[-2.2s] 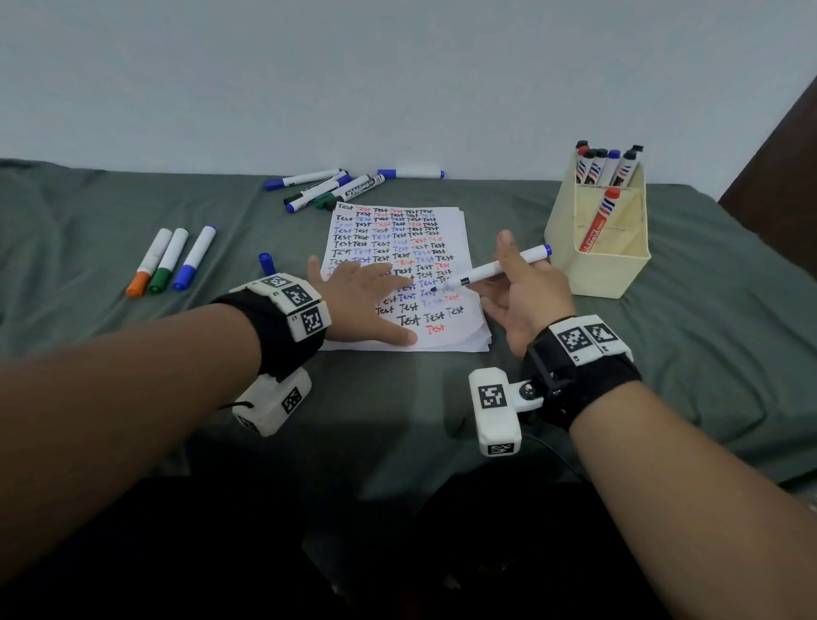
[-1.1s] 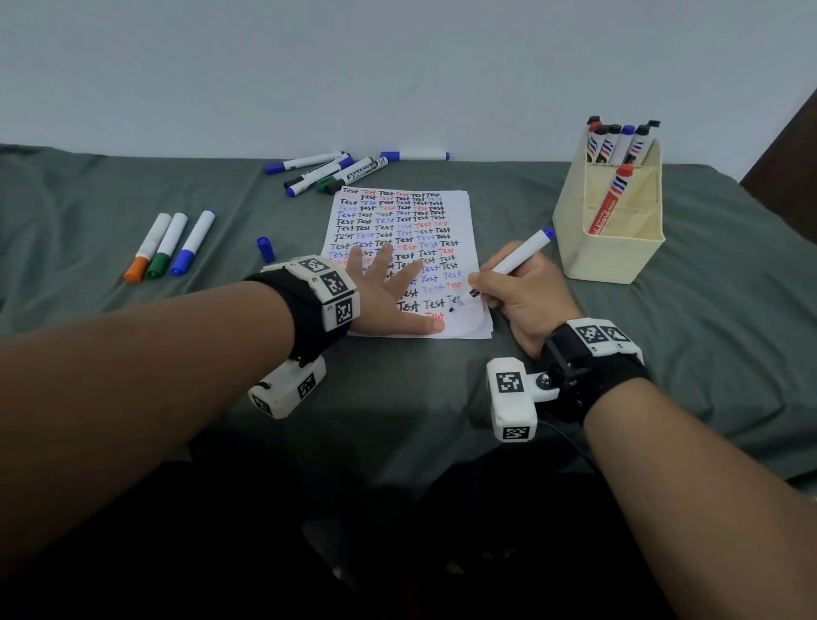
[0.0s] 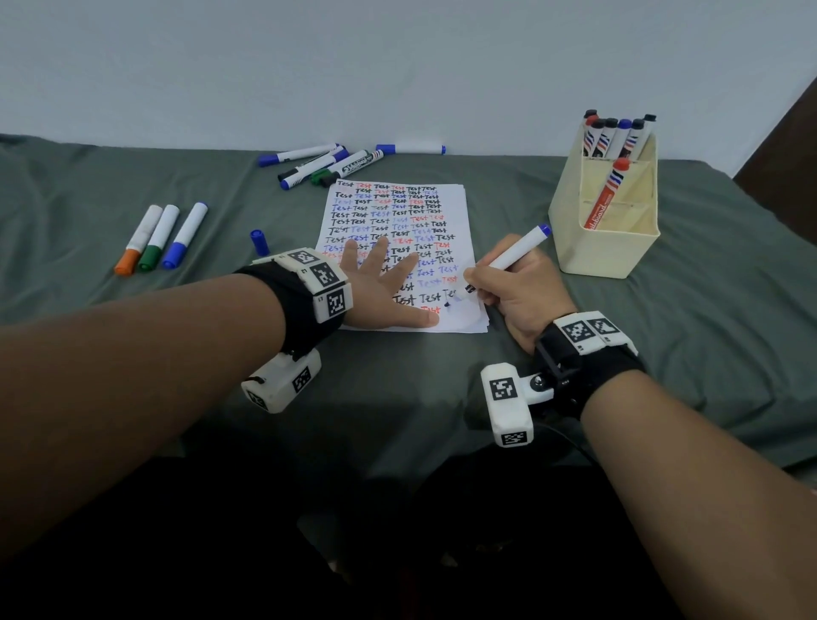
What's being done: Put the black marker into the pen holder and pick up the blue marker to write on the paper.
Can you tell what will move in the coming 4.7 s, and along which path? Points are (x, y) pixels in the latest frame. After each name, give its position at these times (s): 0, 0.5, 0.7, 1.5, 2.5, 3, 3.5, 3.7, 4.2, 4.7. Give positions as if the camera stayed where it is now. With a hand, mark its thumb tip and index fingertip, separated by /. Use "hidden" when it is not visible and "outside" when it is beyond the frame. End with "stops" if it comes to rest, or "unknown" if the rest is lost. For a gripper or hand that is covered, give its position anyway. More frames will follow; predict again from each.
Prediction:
white marker with blue end: (503, 261) (504, 260) (507, 260) (508, 262) (516, 260) (508, 251) (477, 250) (474, 250) (479, 248) (474, 255)
blue marker cap: (259, 242) (259, 242) (259, 242) (259, 242) (259, 242) (259, 242) (285, 247) (363, 230) (396, 232) (413, 249)
left hand: (439, 317)/(414, 256) (439, 316)/(414, 257) (438, 317)/(413, 256) (438, 318)/(413, 256) (438, 317)/(414, 257) (402, 264)/(391, 239) (282, 238)/(289, 241) (353, 221)/(360, 228) (380, 224)/(389, 229) (405, 240)/(404, 248)
right hand: (466, 276)/(486, 272) (466, 274)/(487, 272) (468, 276)/(490, 271) (472, 278)/(495, 271) (483, 277)/(503, 268) (474, 254)/(486, 254) (475, 254)/(474, 248) (472, 255)/(469, 248) (479, 253)/(475, 248) (469, 261)/(469, 252)

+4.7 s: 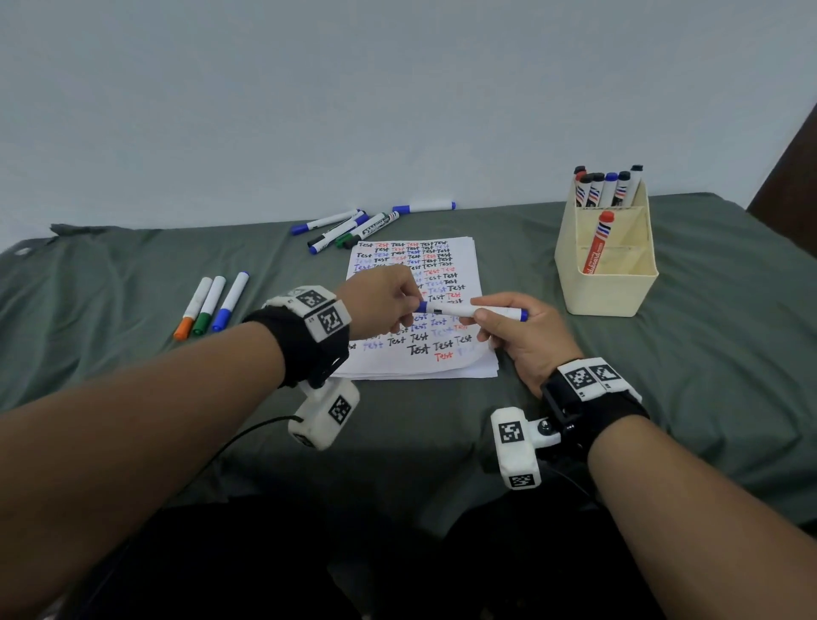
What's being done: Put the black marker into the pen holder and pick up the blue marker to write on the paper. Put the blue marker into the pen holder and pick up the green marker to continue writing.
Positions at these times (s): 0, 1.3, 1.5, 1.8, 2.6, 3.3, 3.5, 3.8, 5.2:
white marker with blue end: (472, 311) (225, 293) (227, 296) (225, 289) hidden hidden hidden (231, 290) (231, 290)
blue marker cap: (420, 307) (223, 314) (226, 317) hidden hidden hidden hidden (221, 316) (221, 316)
black marker with printed label: (374, 225) (374, 225) (374, 225) (374, 225) (387, 220) (398, 215) (429, 224) (453, 272) (456, 260)
left hand: (416, 296)/(416, 303) (229, 318)/(209, 304) (232, 328)/(230, 301) (240, 309)/(219, 301) (413, 224)/(401, 210) (382, 215)/(396, 208) (416, 222)/(434, 216) (445, 272)/(443, 265) (345, 295)/(338, 273)
right hand: (475, 312)/(474, 304) (427, 310)/(435, 309) (447, 316)/(448, 303) (457, 311)/(457, 283) (453, 301)/(474, 272) (454, 297)/(474, 266) (462, 284)/(476, 232) (468, 277)/(469, 276) (468, 267)/(462, 253)

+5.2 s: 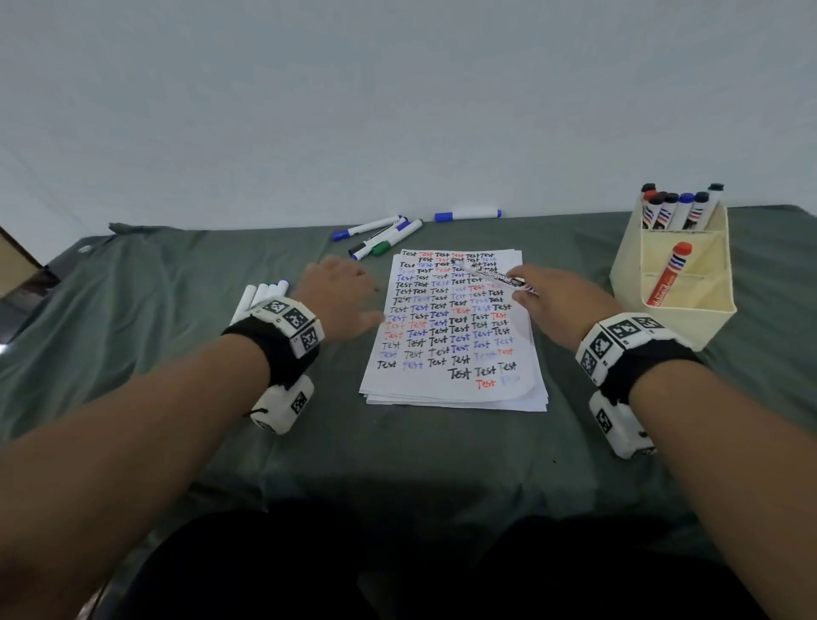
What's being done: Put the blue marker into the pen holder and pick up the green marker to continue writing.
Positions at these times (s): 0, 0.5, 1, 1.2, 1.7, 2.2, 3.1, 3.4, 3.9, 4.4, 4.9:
black marker with printed label: (503, 279) (511, 251) (534, 207) (546, 219) (541, 216) (542, 220) (534, 229) (534, 228) (536, 228) (541, 228) (546, 227)
left hand: (387, 313)/(381, 288) (463, 391)/(442, 322) (463, 350)/(442, 304) (464, 324)/(444, 274) (462, 305)/(440, 267) (455, 315)/(434, 276) (465, 320)/(434, 275) stops
right hand: (517, 289)/(510, 272) (515, 293)/(495, 265) (565, 177)/(542, 197) (549, 201)/(557, 213) (518, 223)/(540, 216) (515, 230)/(524, 227) (512, 239)/(514, 242) (515, 238)/(517, 240) (517, 242)/(520, 241) (521, 243)/(521, 241) (523, 238)/(521, 233)

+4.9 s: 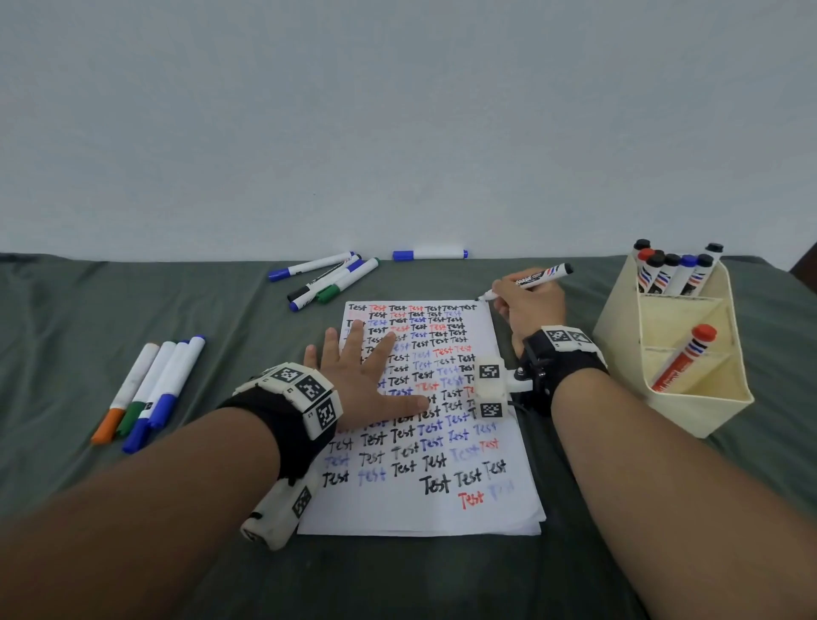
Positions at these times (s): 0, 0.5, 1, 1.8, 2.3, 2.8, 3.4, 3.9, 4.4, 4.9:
black marker with printed label: (526, 283) (515, 329) (491, 315) (473, 343) (454, 347) (451, 347) (455, 345) (462, 343) (461, 339) (459, 329)
black marker cap: hidden hidden hidden hidden hidden (335, 351) (377, 341) (395, 339) (406, 339) (415, 352)
left hand: (428, 400)/(391, 332) (431, 401)/(392, 333) (430, 401)/(392, 335) (427, 396)/(392, 333) (262, 402)/(282, 366) (333, 356)/(339, 350) (377, 349)/(376, 337) (392, 340)/(395, 338) (412, 396)/(381, 320) (411, 427)/(380, 345)
right hand: (496, 290)/(495, 286) (472, 328)/(487, 324) (481, 306)/(471, 316) (466, 343)/(468, 338) (462, 349)/(469, 341) (462, 354)/(463, 341) (467, 349)/(469, 339) (467, 348)/(468, 337) (471, 343)/(477, 334) (466, 325)/(474, 309)

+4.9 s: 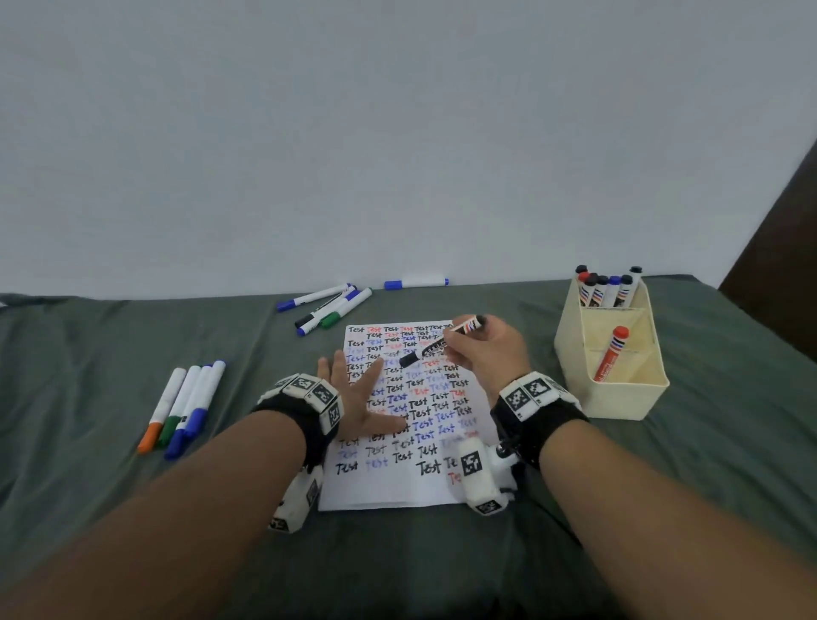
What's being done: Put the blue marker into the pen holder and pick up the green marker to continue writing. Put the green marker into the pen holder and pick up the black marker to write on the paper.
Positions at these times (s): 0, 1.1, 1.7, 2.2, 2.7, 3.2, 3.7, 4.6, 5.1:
black marker with printed label: (443, 341) (626, 257) hidden hidden hidden hidden hidden hidden hidden
white marker with blue end: (328, 311) (328, 311) (328, 311) (328, 311) (328, 311) (328, 311) (338, 307) (406, 318) (430, 328)
left hand: (407, 423)/(378, 361) (408, 423)/(377, 360) (407, 422)/(376, 360) (409, 422)/(377, 360) (406, 416)/(375, 362) (329, 326)/(316, 312) (315, 327)/(318, 311) (394, 328)/(401, 320) (410, 345)/(421, 301)
right hand: (448, 338)/(453, 324) (632, 238)/(627, 225) (593, 268)/(602, 252) (423, 332)/(435, 294) (420, 376)/(431, 335) (418, 370)/(432, 335) (417, 369)/(432, 336) (428, 343)/(419, 302) (423, 335)/(411, 321)

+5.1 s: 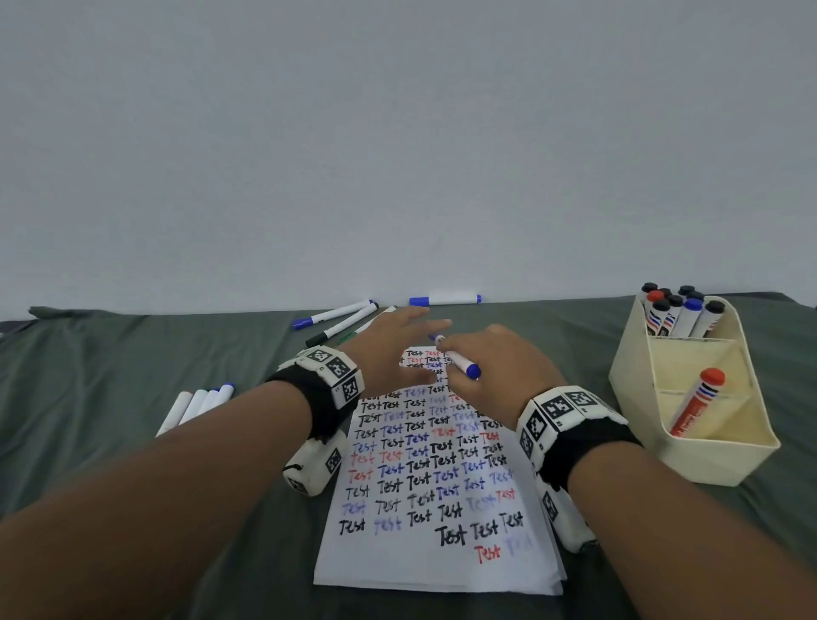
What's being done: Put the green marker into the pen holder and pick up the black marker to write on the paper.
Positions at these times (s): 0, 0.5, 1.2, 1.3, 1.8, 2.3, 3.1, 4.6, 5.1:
white marker with blue end: (457, 359) (433, 359) (439, 357) (438, 357) (455, 325) (527, 307) (519, 329) (530, 329) (534, 330)
left hand: (435, 375)/(448, 323) (421, 367)/(417, 369) (305, 376)/(321, 362) (308, 379)/(325, 356) (417, 445)/(405, 376) stops
right hand: (449, 365)/(436, 347) (450, 362)/(436, 349) (458, 362)/(450, 358) (457, 362)/(450, 355) (468, 352)/(450, 333) (540, 277)/(525, 299) (489, 336)/(501, 327) (503, 339)/(513, 333) (506, 338)/(516, 325)

